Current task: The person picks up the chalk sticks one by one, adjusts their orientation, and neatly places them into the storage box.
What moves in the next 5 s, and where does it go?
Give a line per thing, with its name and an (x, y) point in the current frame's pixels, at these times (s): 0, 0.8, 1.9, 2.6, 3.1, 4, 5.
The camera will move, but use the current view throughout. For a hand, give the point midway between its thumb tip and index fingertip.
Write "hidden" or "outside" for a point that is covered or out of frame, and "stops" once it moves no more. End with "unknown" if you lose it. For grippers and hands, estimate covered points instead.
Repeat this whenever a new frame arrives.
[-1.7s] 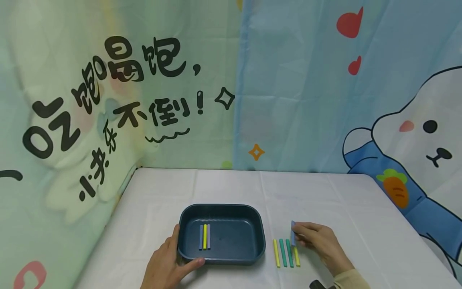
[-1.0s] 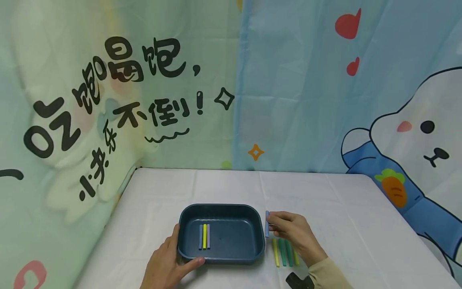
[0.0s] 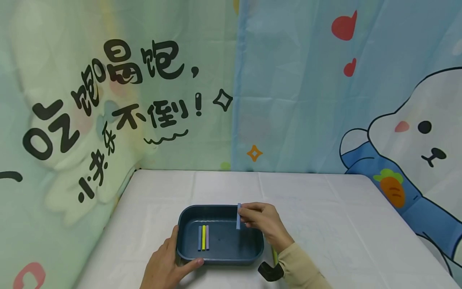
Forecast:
blue chalk stick: (238, 217) (222, 222) (212, 232) (211, 236) stops
right hand: (254, 203) (238, 209) (230, 220) (228, 224) (231, 223) (248, 211) (295, 214)

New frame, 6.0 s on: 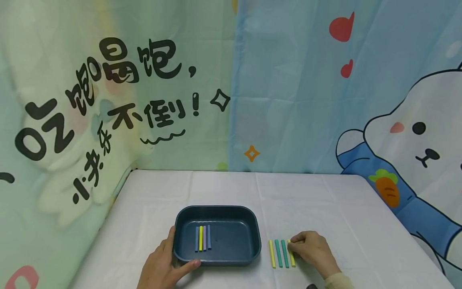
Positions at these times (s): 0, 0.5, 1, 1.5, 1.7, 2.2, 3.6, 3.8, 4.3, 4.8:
yellow chalk stick: (292, 253) (290, 251) (277, 232) (256, 223) (249, 222) (234, 223) (216, 234) (214, 234) (212, 236) (213, 237)
right hand: (301, 237) (300, 235) (287, 217) (269, 208) (264, 208) (250, 210) (233, 220) (231, 220) (229, 223) (229, 224)

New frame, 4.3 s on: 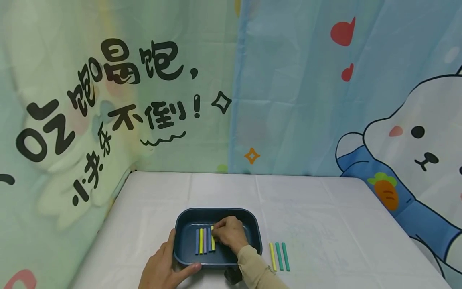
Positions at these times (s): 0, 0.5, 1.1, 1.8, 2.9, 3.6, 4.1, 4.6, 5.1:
green chalk stick: (286, 257) (286, 257) (286, 257) (286, 257) (286, 257) (288, 259) (287, 259) (287, 257) (282, 245)
right hand: (230, 226) (230, 227) (235, 222) (249, 218) (293, 226) (298, 239) (296, 240) (297, 237) (292, 225)

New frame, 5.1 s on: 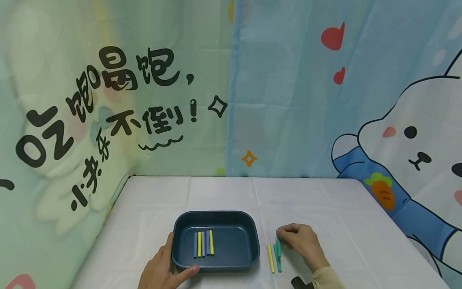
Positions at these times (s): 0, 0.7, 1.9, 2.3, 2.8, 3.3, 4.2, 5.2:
green chalk stick: (279, 246) (271, 238) (237, 234) (230, 235) (223, 240) (217, 243) (215, 242) (228, 241)
right hand: (289, 226) (282, 219) (251, 215) (244, 217) (238, 223) (234, 225) (232, 225) (237, 220)

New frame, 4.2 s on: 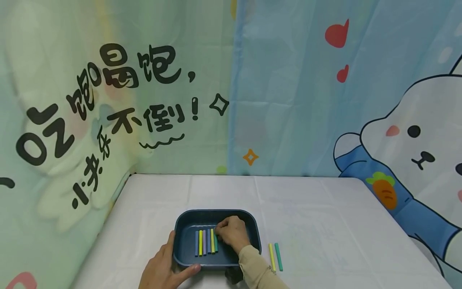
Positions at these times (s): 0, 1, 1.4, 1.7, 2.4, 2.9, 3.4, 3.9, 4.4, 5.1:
green chalk stick: (216, 241) (230, 242) stops
green chalk stick: (279, 257) (279, 257) (279, 257) (279, 257) (279, 257) (280, 259) (280, 260) (281, 259) (280, 254) (274, 243)
right hand: (233, 224) (238, 219) (258, 214) (276, 216) (291, 231) (290, 238) (289, 240) (290, 239) (290, 234) (285, 223)

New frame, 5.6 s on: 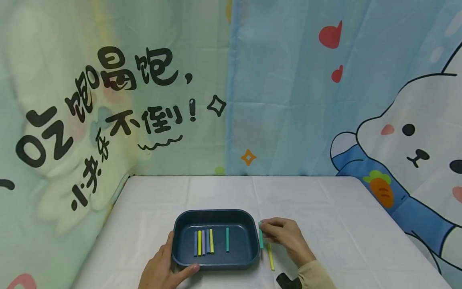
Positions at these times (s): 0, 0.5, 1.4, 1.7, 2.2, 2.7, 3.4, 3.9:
green chalk stick: (261, 236) (250, 231) (231, 232) (225, 233) (221, 237) (219, 238) stops
right hand: (274, 217) (263, 213) (246, 215) (241, 217) (236, 220) (235, 221) stops

